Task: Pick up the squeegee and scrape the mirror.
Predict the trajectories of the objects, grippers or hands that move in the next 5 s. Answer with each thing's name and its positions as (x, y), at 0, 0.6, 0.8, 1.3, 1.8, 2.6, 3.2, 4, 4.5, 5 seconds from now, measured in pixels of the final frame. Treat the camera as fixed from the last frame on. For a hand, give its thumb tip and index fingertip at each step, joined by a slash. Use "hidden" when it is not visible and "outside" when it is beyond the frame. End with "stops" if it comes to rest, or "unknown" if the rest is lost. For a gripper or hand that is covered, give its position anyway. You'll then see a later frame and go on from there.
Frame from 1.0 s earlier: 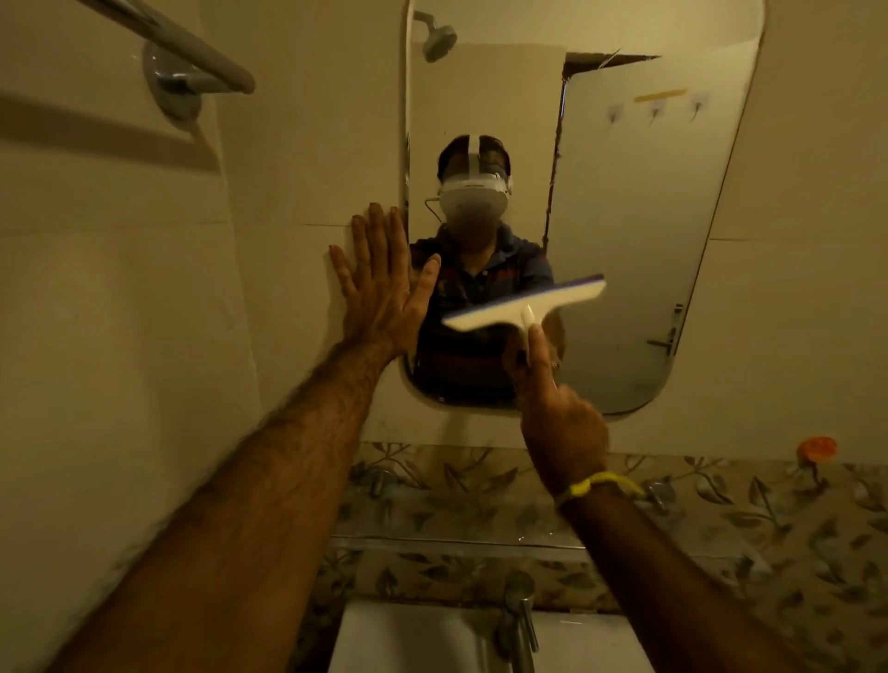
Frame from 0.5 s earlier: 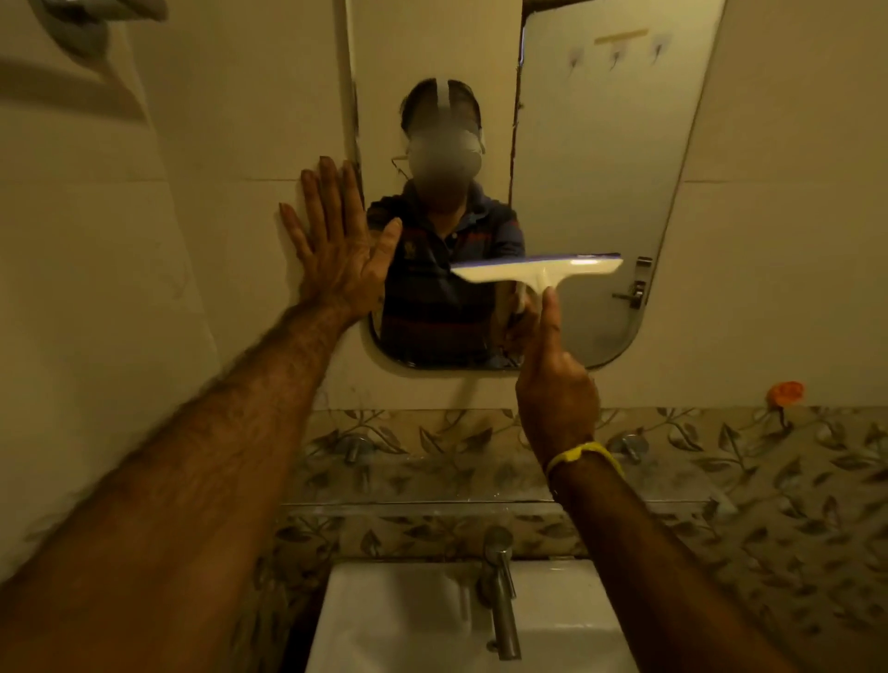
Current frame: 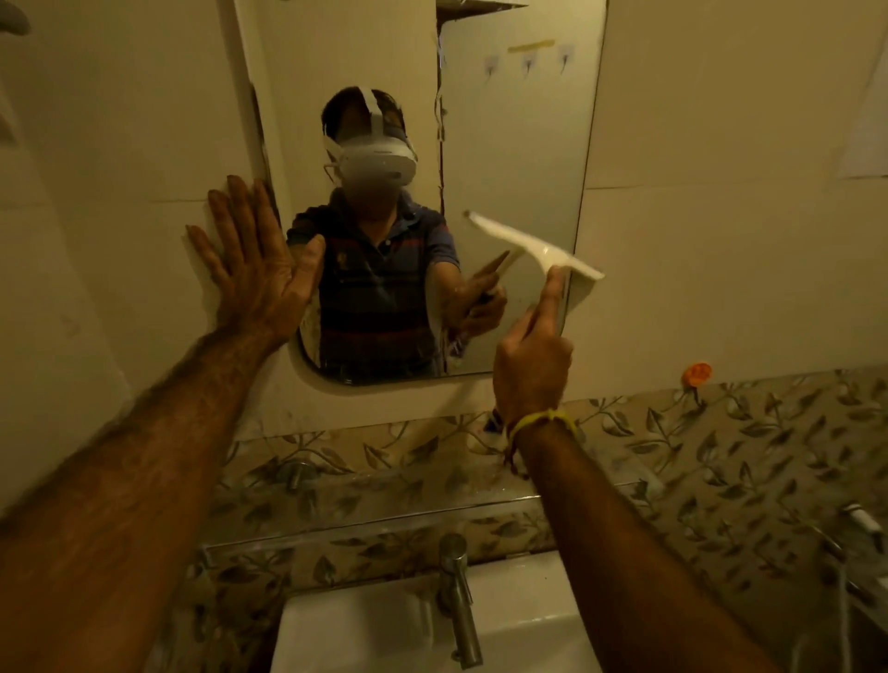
white squeegee with blue striped handle: (548, 261) (546, 316) (513, 337) (484, 315) (380, 309) (322, 328) (474, 364) (472, 187) outside (458, 223)
left hand: (319, 245)/(257, 194) (320, 246)/(258, 193) (316, 246)/(257, 192) (307, 245)/(259, 189) (278, 250)/(256, 199) (326, 274)/(268, 228) (343, 277)/(271, 250) (341, 185)/(258, 116) (343, 132)/(216, 73) (320, 189)/(264, 125)
right hand: (529, 310)/(567, 268) (526, 343)/(556, 313) (500, 362)/(524, 334) (470, 347)/(497, 315) (396, 388)/(392, 310) (384, 365)/(329, 322) (527, 381)/(477, 347) (505, 235)/(482, 168) outside (485, 283)/(470, 225)

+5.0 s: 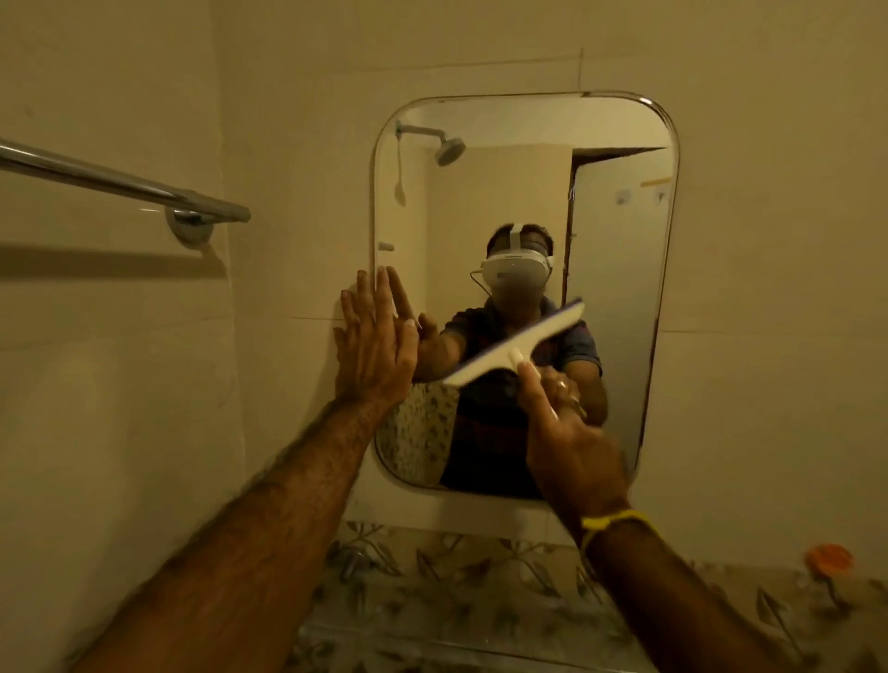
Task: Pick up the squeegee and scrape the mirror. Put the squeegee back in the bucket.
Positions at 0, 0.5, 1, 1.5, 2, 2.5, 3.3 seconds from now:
white squeegee with blue striped handle: (519, 357) (628, 461) (630, 98) (608, 263) (585, 458) (562, 553) outside
left hand: (407, 321)/(375, 272) (457, 358)/(415, 301) (465, 315)/(413, 235) (400, 313)/(369, 264) (397, 349)/(363, 308) (429, 492)/(400, 430) outside
right hand: (541, 413)/(529, 360) (629, 500)/(640, 442) (631, 123)/(642, 78) (588, 303)/(622, 260) (572, 509)/(602, 459) (565, 567)/(566, 536) outside

